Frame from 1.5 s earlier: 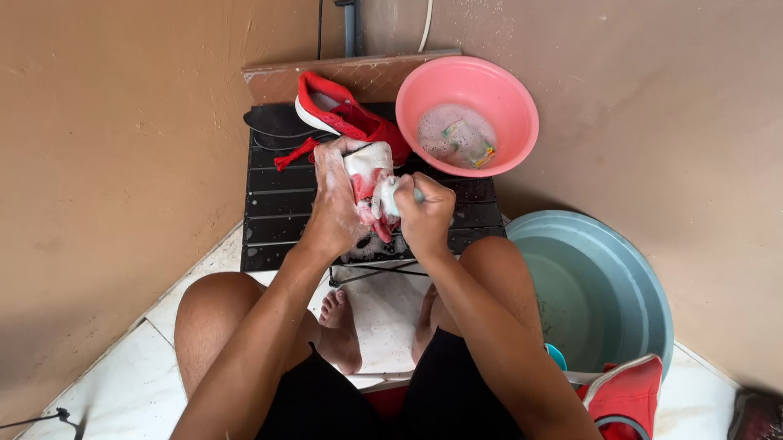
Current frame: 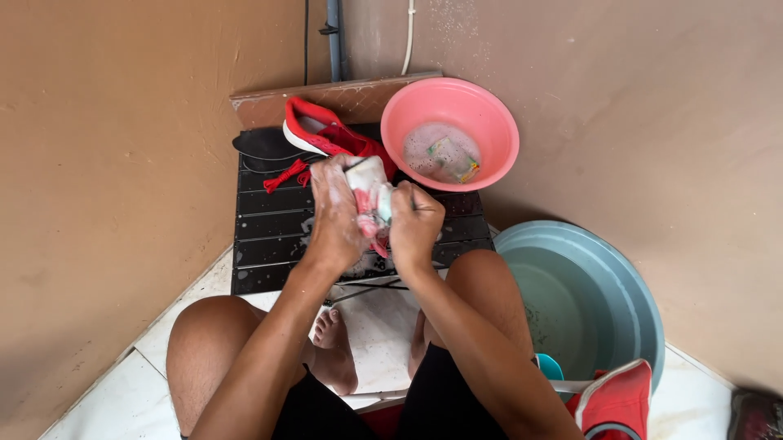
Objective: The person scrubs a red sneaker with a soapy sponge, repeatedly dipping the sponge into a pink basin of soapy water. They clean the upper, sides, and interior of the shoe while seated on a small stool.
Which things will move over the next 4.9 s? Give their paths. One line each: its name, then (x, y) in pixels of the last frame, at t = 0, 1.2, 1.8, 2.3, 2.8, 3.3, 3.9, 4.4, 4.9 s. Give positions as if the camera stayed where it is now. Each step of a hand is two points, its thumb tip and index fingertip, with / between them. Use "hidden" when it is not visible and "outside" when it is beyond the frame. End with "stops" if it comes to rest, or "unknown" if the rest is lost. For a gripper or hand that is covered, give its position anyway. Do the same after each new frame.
soapy red sneaker: (367, 202) (391, 217) (395, 217) (397, 222) (386, 224) (380, 222) (378, 200) (385, 227) (397, 221)
light blue scrub brush: (385, 203) (401, 183) (397, 192) (395, 199) (415, 196) (391, 253) (386, 257) (437, 232) (425, 204)
left hand: (373, 218)/(352, 156) (399, 221)/(391, 168) (407, 234)/(400, 175) (410, 244)/(402, 179) (411, 242)/(397, 174) (402, 233)/(388, 178) (395, 206)/(366, 150) (385, 255)/(376, 188) (410, 239)/(384, 191)
right hand: (402, 188)/(391, 214) (401, 184)/(415, 202) (384, 255)/(408, 255) (388, 199)/(415, 211) (413, 214)/(411, 216) (401, 214)/(399, 219) (377, 269)/(401, 286) (451, 194)/(453, 239) (432, 191)/(435, 216)

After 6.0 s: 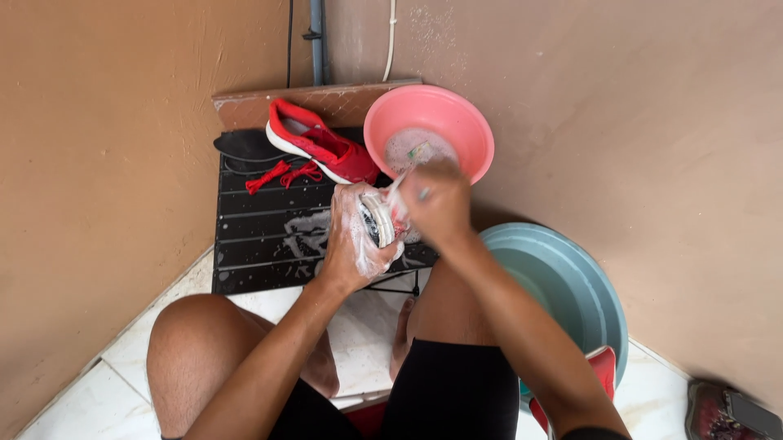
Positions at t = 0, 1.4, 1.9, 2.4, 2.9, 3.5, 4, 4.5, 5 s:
soapy red sneaker: (383, 219) (373, 217) (362, 220) (347, 223) (342, 223) (352, 229) (347, 239) stops
light blue scrub brush: (405, 187) (402, 177) (388, 185) (420, 158) (370, 176) (355, 239) (362, 231) (356, 244) (360, 228)
left hand: (400, 240)/(377, 196) (389, 241)/(365, 192) (380, 237)/(352, 189) (342, 240)/(333, 166) (320, 228)/(314, 206) (350, 209)/(345, 221) (339, 210)/(339, 221) (341, 207)/(343, 206) (337, 207)/(340, 206)
right hand: (408, 176)/(416, 195) (405, 170)/(415, 190) (389, 180)/(399, 194) (416, 173)/(427, 162) (370, 157)/(372, 171) (359, 220)/(374, 250) (371, 210)/(379, 236) (359, 224)/(363, 249) (366, 211)/(375, 234)

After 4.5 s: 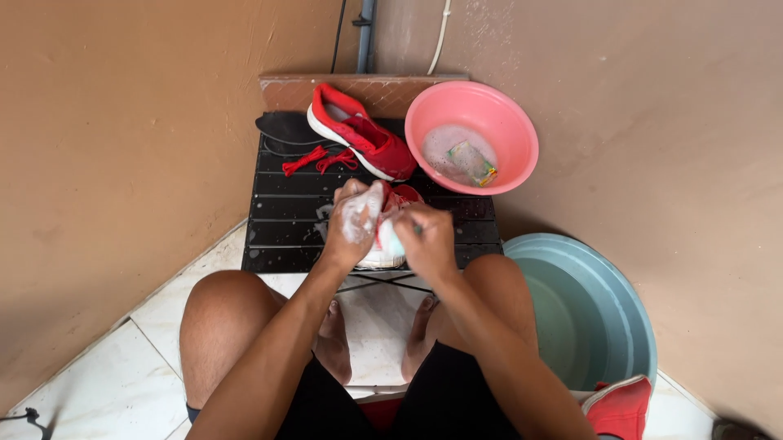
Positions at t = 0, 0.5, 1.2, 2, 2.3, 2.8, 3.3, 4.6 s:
soapy red sneaker: (383, 224) (384, 229) (381, 231) (393, 215) (393, 215) (390, 238) (386, 223) (384, 226)
light blue scrub brush: (393, 236) (398, 221) (393, 218) (377, 257) (384, 254) (407, 229) (393, 237) (384, 254)
left hand: (380, 197)/(381, 197) (375, 197)/(378, 196) (373, 197)/(380, 207) (378, 210)/(372, 202) (373, 195)/(371, 203) (380, 206)/(379, 197) (373, 186)/(372, 205) (368, 201)/(361, 214)
right hand: (398, 216)/(399, 242) (406, 204)/(413, 228) (400, 201)/(405, 224) (379, 244)/(390, 263) (383, 235)/(398, 256) (410, 218)/(416, 231) (399, 225)/(402, 244) (380, 237)/(383, 257)

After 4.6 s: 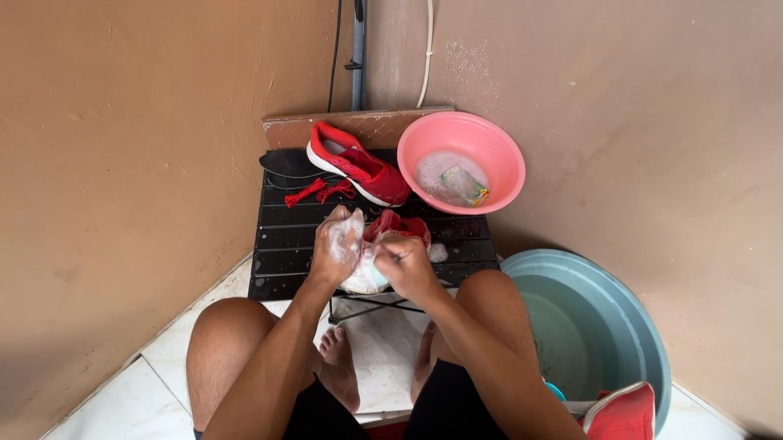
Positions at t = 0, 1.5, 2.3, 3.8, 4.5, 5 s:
light blue scrub brush: (378, 268) (395, 236) (396, 236) (410, 234) (417, 235) (383, 264)
left hand: (362, 220)/(356, 233) (368, 245)/(366, 242) (368, 240)/(368, 241) stops
right hand: (373, 252)/(378, 270) (387, 240)/(391, 241) (390, 239)/(393, 241) (411, 242)/(406, 238) (412, 242)/(419, 240) (376, 270)/(381, 270)

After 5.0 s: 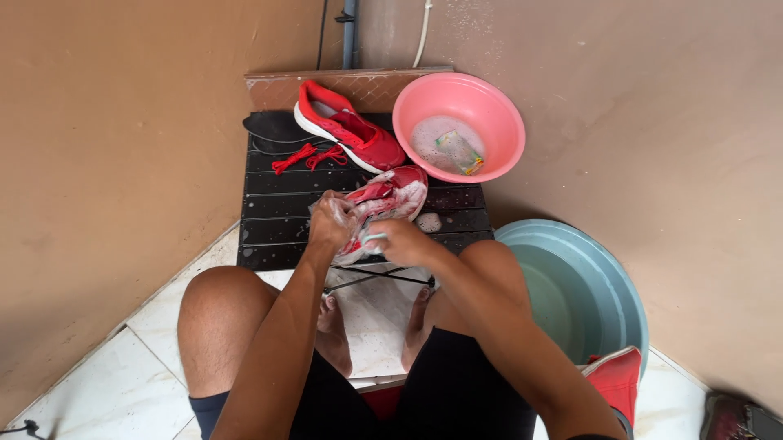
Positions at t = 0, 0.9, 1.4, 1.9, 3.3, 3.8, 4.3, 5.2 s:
light blue scrub brush: (373, 240) (396, 208) (380, 218) (381, 226) (348, 268) (374, 237) (403, 196) (402, 194)
right hand: (366, 246)/(371, 246) (391, 212)/(399, 213) (373, 223)/(375, 225) (381, 222)/(378, 228) (354, 270)/(343, 272) (370, 244)/(368, 241) (402, 206)/(406, 204) (396, 203)/(401, 197)

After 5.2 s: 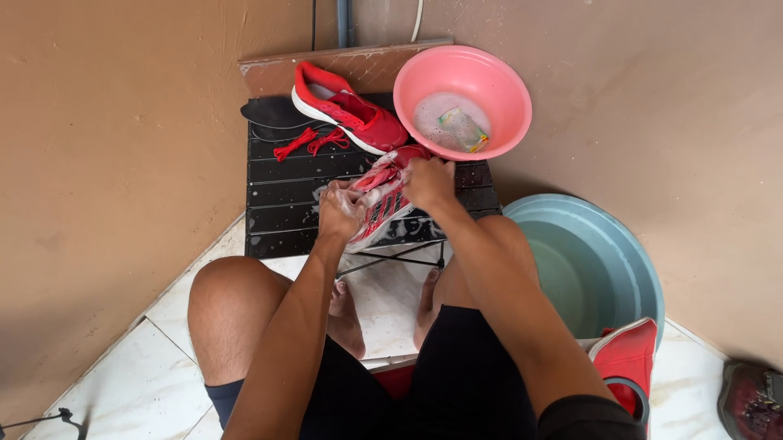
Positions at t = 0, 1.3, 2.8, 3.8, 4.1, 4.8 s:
soapy red sneaker: (382, 196) (382, 200) (374, 202) (391, 190) (396, 204) (404, 210)
light blue scrub brush: (409, 176) (405, 149) (413, 177) (414, 179) (417, 184) (423, 189)
left hand: (363, 200)/(364, 196) (373, 169)/(371, 167) (331, 231)/(343, 215) (395, 161)/(397, 173) (402, 172)/(405, 189) (400, 160)/(406, 163)
right hand: (403, 185)/(408, 179) (406, 137)/(405, 145) (411, 169)/(416, 177) (423, 161)/(432, 188) (412, 167)/(423, 188) (433, 168)/(444, 198)

